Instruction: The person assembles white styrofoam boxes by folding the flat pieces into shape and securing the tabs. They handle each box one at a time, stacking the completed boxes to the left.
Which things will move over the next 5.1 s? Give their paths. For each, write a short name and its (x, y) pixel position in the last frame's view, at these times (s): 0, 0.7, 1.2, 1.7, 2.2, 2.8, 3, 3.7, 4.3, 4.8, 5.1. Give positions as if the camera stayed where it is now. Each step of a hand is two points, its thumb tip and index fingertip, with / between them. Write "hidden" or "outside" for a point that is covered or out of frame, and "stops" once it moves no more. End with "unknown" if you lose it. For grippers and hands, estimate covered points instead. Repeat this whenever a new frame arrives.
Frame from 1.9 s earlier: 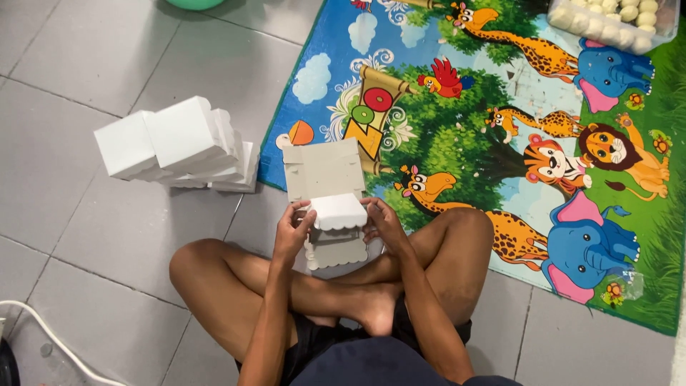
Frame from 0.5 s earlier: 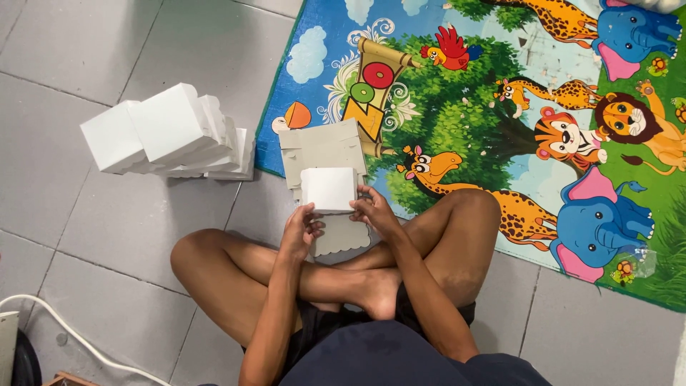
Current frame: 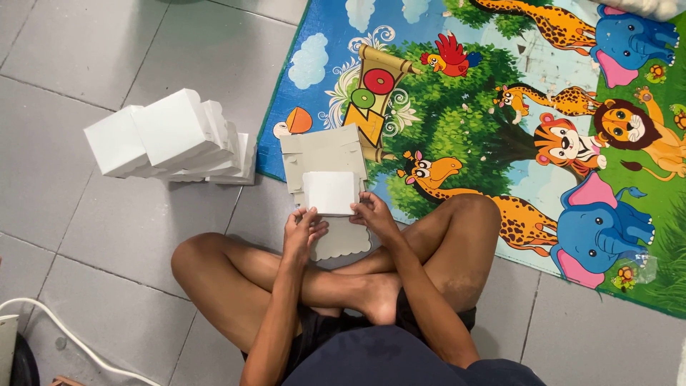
white folded box: (330, 194) (330, 191) (334, 187) (327, 186) (191, 110) (56, 154) (51, 160) (81, 137) (84, 149) stops
white scalloped box blank: (325, 159) (325, 159) (325, 159) (325, 159) (325, 159) (325, 159) (325, 159) (325, 159) (325, 159) (325, 159) (285, 203)
left hand: (316, 208)/(308, 209) (317, 206)/(310, 195) (333, 204)/(310, 184) (320, 204)/(299, 183) (303, 198)/(314, 196) (305, 203)/(315, 204) (317, 207)/(320, 202) (312, 208)/(313, 202) (296, 209)/(289, 202) (310, 209)/(295, 206) (311, 213)/(288, 207)
right hand: (352, 204)/(357, 197) (353, 203)/(355, 186) (344, 207)/(357, 185) (348, 201)/(366, 176) (230, 139)/(244, 106) (86, 167)/(117, 154) (70, 174)/(87, 172) (76, 161)/(122, 162) (184, 198)/(197, 179) (347, 213)/(369, 196) (340, 217)/(362, 197)

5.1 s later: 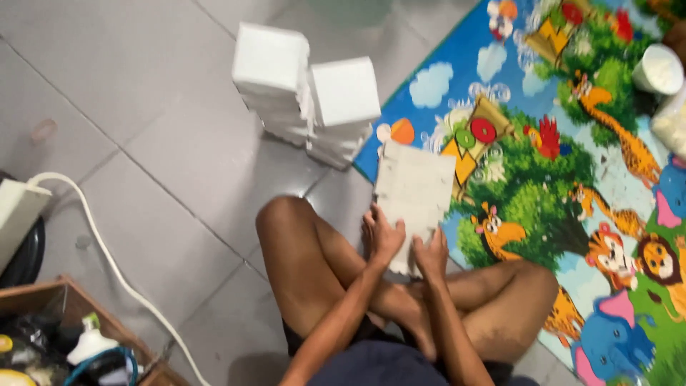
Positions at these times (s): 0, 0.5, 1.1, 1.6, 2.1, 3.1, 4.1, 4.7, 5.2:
white scalloped box blank: (412, 202) (414, 195) (420, 203) (420, 215) (410, 211) (407, 199) (434, 184) (435, 195) (508, 199)
left hand: (402, 217)/(374, 201) (403, 215)/(374, 195) (396, 210)/(376, 197) (404, 200)/(387, 198) (403, 212)/(384, 201) (387, 202)/(397, 200) (435, 198)/(442, 188) (412, 217)/(425, 190) (462, 258)/(488, 244)
right hand: (414, 231)/(437, 222) (406, 235)/(436, 220) (444, 218)/(442, 224) (444, 223)/(455, 216) (439, 243)/(451, 231) (443, 263)/(455, 221) (455, 237)/(464, 221) (467, 268)/(460, 251) (512, 253)/(515, 247)

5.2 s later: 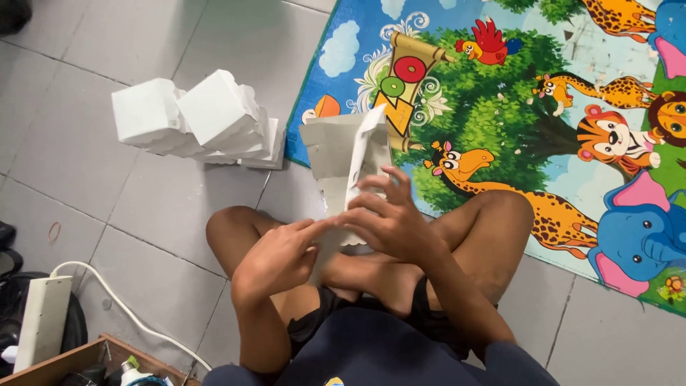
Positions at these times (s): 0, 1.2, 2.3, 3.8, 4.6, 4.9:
white scalloped box blank: (367, 166) (459, 190) (380, 190) (364, 156) (353, 152) (354, 156)
white scalloped box blank: (330, 166) (351, 177) (364, 234) stops
left hand: (307, 248)/(340, 223) (378, 218)/(374, 182) (353, 200)/(351, 192) (340, 182)/(316, 170) (350, 211)/(337, 187) (376, 223)/(379, 193)
right hand: (336, 230)/(340, 223) (531, 178)/(535, 179) (412, 168)/(419, 160) (381, 201)/(391, 212) (374, 200)/(379, 192) (377, 207)/(385, 205)

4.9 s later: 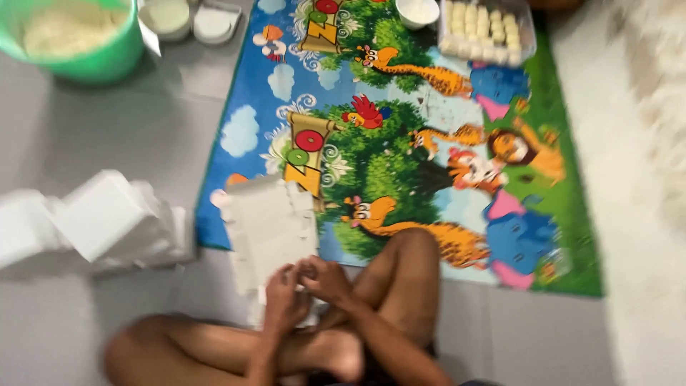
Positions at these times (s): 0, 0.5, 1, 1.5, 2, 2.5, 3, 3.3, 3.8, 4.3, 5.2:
left hand: (301, 293)/(299, 263) (302, 284)/(296, 258) (282, 278)/(269, 251) (287, 272)/(284, 264) (288, 272)/(287, 265) (290, 278)/(281, 257) (283, 276)/(279, 265) (281, 276)/(278, 265) (285, 276)/(281, 263) (286, 276)/(280, 264) (290, 281)/(282, 266)
right hand: (299, 277)/(306, 273) (295, 272)/(300, 267) (300, 260)/(306, 260) (291, 268)/(296, 272) (296, 265)/(300, 272) (293, 269)/(296, 275) (288, 276)/(293, 276) stops

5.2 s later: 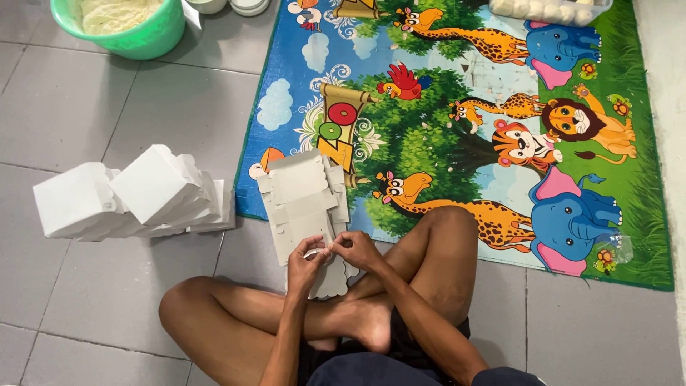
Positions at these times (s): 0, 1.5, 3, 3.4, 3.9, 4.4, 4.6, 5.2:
white scalloped box blank: (300, 209) (293, 222) (289, 235) (285, 235) stops
left hand: (327, 251)/(320, 236) (335, 257)/(331, 249) (319, 238)/(319, 235) (319, 241)/(320, 238) (328, 242)/(334, 237) stops
right hand: (328, 246)/(331, 247) (328, 260)/(333, 246) (330, 253)/(339, 240) (328, 250)/(337, 246) (334, 240)/(336, 244) stops

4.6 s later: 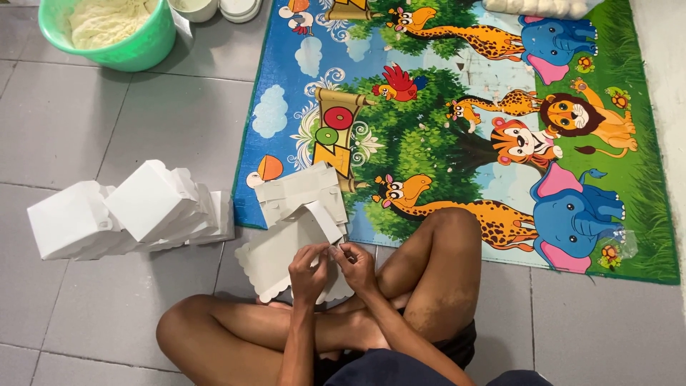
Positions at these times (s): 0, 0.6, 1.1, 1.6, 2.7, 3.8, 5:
white scalloped box blank: (287, 249) (287, 249) (289, 252) (289, 251) (297, 254) (342, 223) (321, 240)
left hand: (325, 251)/(331, 247) (328, 251)/(333, 248) (323, 253)/(327, 250) (327, 254)/(334, 247) (343, 262)/(343, 248) (345, 280)/(348, 279) (304, 261)/(298, 234)
right hand: (334, 247)/(336, 253) (335, 247)/(338, 251) (333, 249)/(337, 251) (337, 246)/(340, 248) (347, 241)/(352, 250) (391, 219)/(379, 215) (341, 246)/(336, 230)

